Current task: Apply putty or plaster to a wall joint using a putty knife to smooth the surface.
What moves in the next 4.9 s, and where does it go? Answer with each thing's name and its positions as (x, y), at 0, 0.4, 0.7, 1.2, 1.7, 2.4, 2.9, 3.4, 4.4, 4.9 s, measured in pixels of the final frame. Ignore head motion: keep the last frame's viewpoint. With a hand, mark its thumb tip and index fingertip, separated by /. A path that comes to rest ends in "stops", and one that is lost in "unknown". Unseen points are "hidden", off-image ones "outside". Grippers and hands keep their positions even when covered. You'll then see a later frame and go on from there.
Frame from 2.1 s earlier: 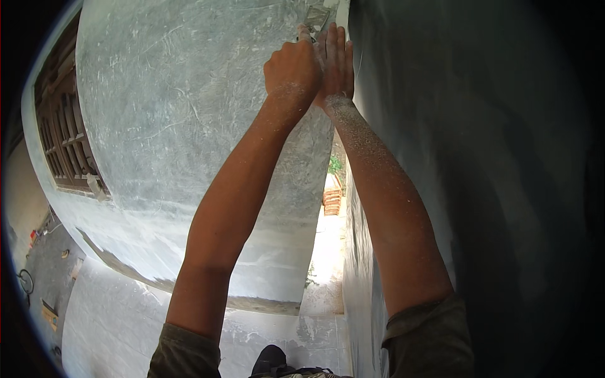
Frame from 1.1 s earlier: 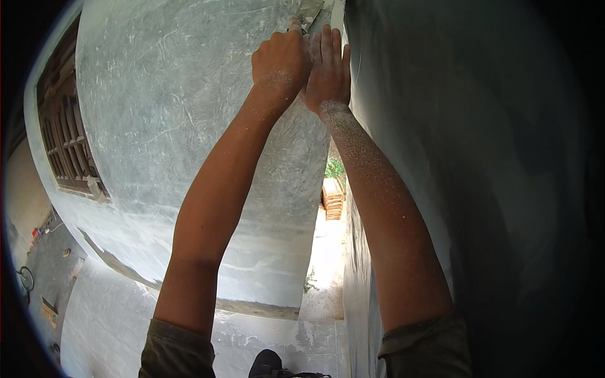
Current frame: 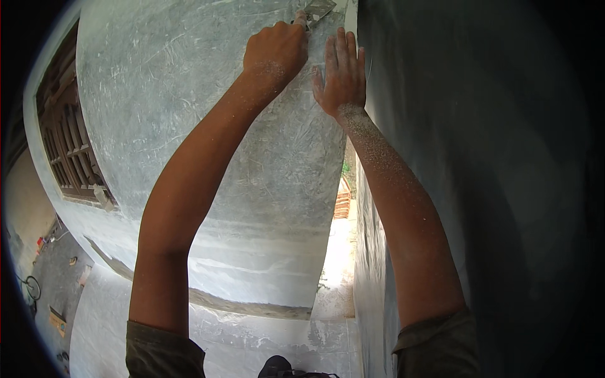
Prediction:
metal putty knife with dark handle: (311, 16) (316, 15) (316, 16) (316, 18) (317, 20) (314, 19) (317, 17) (324, 17) (329, 22) (329, 24)
left hand: (295, 41)/(296, 16) (305, 37)/(304, 15) (304, 37)/(305, 15) (294, 42)/(303, 16) (302, 41)/(306, 18) (299, 36)/(305, 14) (305, 36)/(307, 15) (320, 40)/(313, 25) (333, 45)/(317, 25) (330, 49)/(316, 36)

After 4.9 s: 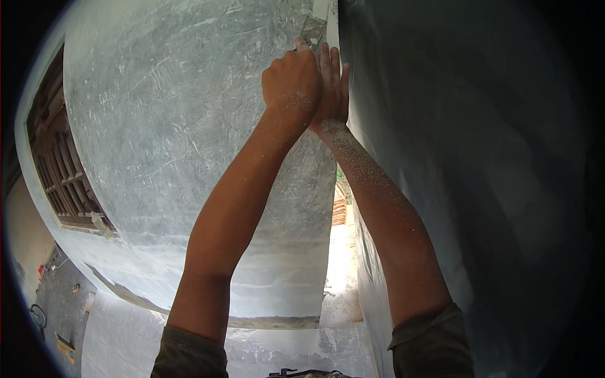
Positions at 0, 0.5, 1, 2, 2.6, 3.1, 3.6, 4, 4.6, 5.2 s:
metal putty knife with dark handle: (309, 36) (309, 22) (307, 17) (311, 31) (313, 7) (315, 2) (318, 2) outside (322, 19) (314, 7)
left hand: (312, 61)/(297, 50) (313, 47)/(297, 37) (310, 40)/(298, 26) (317, 50)/(301, 37) (322, 34)/(305, 29) (328, 33)/(306, 18) (331, 28)/(307, 5) (328, 17)/outside (335, 45)/(310, 22) (319, 41)/(300, 17)
right hand: (290, 85)/(317, 48) (288, 84)/(313, 47) (299, 73)/(326, 40) (300, 72)/(326, 42) (297, 72)/(319, 41) (298, 74)/(319, 42) (303, 77)/(320, 45) (302, 74)/(322, 43) stops

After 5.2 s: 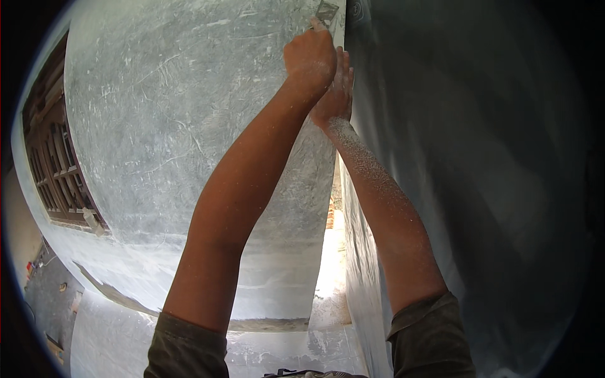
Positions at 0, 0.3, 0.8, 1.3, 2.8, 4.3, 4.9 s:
metal putty knife with dark handle: (323, 19) (316, 45) (318, 38) (320, 35) (328, 37) (331, 13) (327, 24)
left hand: (326, 51)/(309, 27) (322, 72)/(301, 45) (320, 69)/(306, 42) (321, 65)/(306, 40) (339, 64)/(316, 38) (334, 46)/(317, 14) (329, 57)/(315, 30)

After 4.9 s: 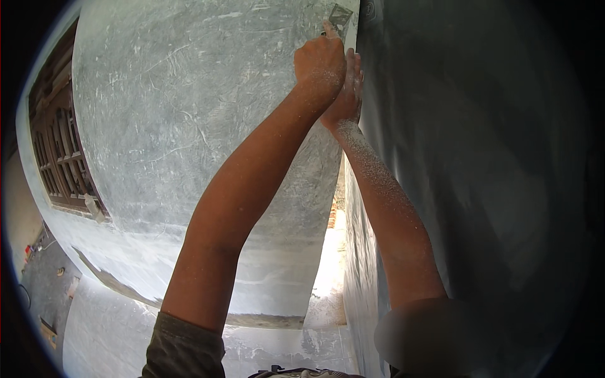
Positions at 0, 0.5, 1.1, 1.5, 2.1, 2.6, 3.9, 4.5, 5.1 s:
metal putty knife with dark handle: (336, 23) (324, 45) (327, 27) (328, 25) (335, 37) (335, 26) (326, 42) (324, 28) (322, 44)
left hand: (337, 56)/(323, 28) (323, 76)/(311, 46) (327, 59)/(316, 29) (331, 57)/(317, 28) (342, 64)/(320, 36) (342, 56)/(321, 27) (324, 69)/(310, 39) (318, 59)/(310, 27) (317, 75)/(309, 47)

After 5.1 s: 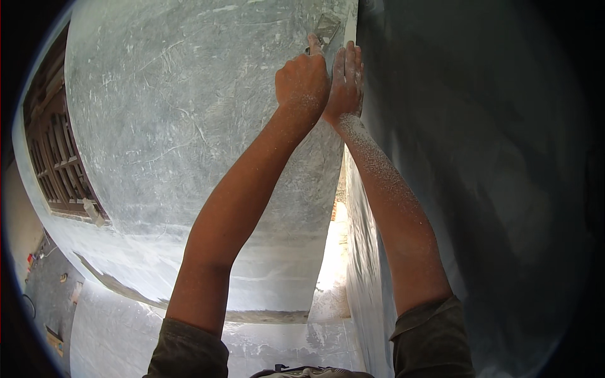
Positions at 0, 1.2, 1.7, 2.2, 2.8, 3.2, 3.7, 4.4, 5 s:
metal putty knife with dark handle: (322, 36) (326, 45) (325, 43) (327, 31) (323, 44) (330, 32) (328, 50) (354, 39) (350, 42)
left hand: (318, 67)/(309, 38) (326, 70)/(312, 44) (325, 74)/(311, 47) (331, 60)/(315, 34) (329, 67)/(312, 44) (339, 53)/(314, 33) (336, 63)/(318, 65) (317, 41)/(321, 13) (317, 49)/(319, 17)
right hand: (311, 78)/(342, 49) (315, 77)/(341, 49) (316, 74)/(339, 49) (315, 74)/(338, 49) (314, 76)/(340, 49) (311, 77)/(338, 47) (328, 88)/(342, 67) (352, 63)/(359, 46) (354, 66)/(358, 48)

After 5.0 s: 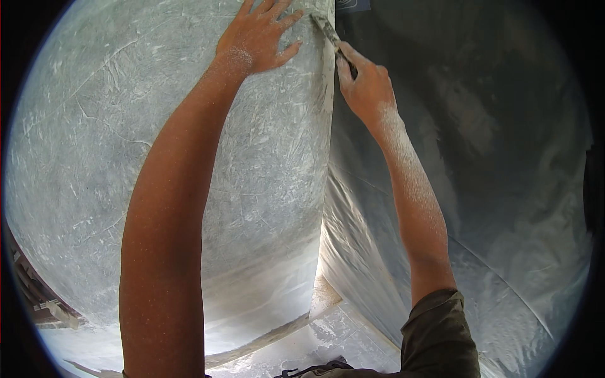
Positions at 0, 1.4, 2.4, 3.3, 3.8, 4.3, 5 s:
metal putty knife with dark handle: (334, 38) (330, 26) (334, 24) (334, 38) (335, 22) (335, 39) (332, 43)
right hand: (341, 61)/(339, 44) (336, 46)/(332, 31) (338, 48)/(335, 32) (344, 66)/(338, 49) (340, 47)/(333, 31) (341, 64)/(334, 47) (335, 67)/(331, 51)

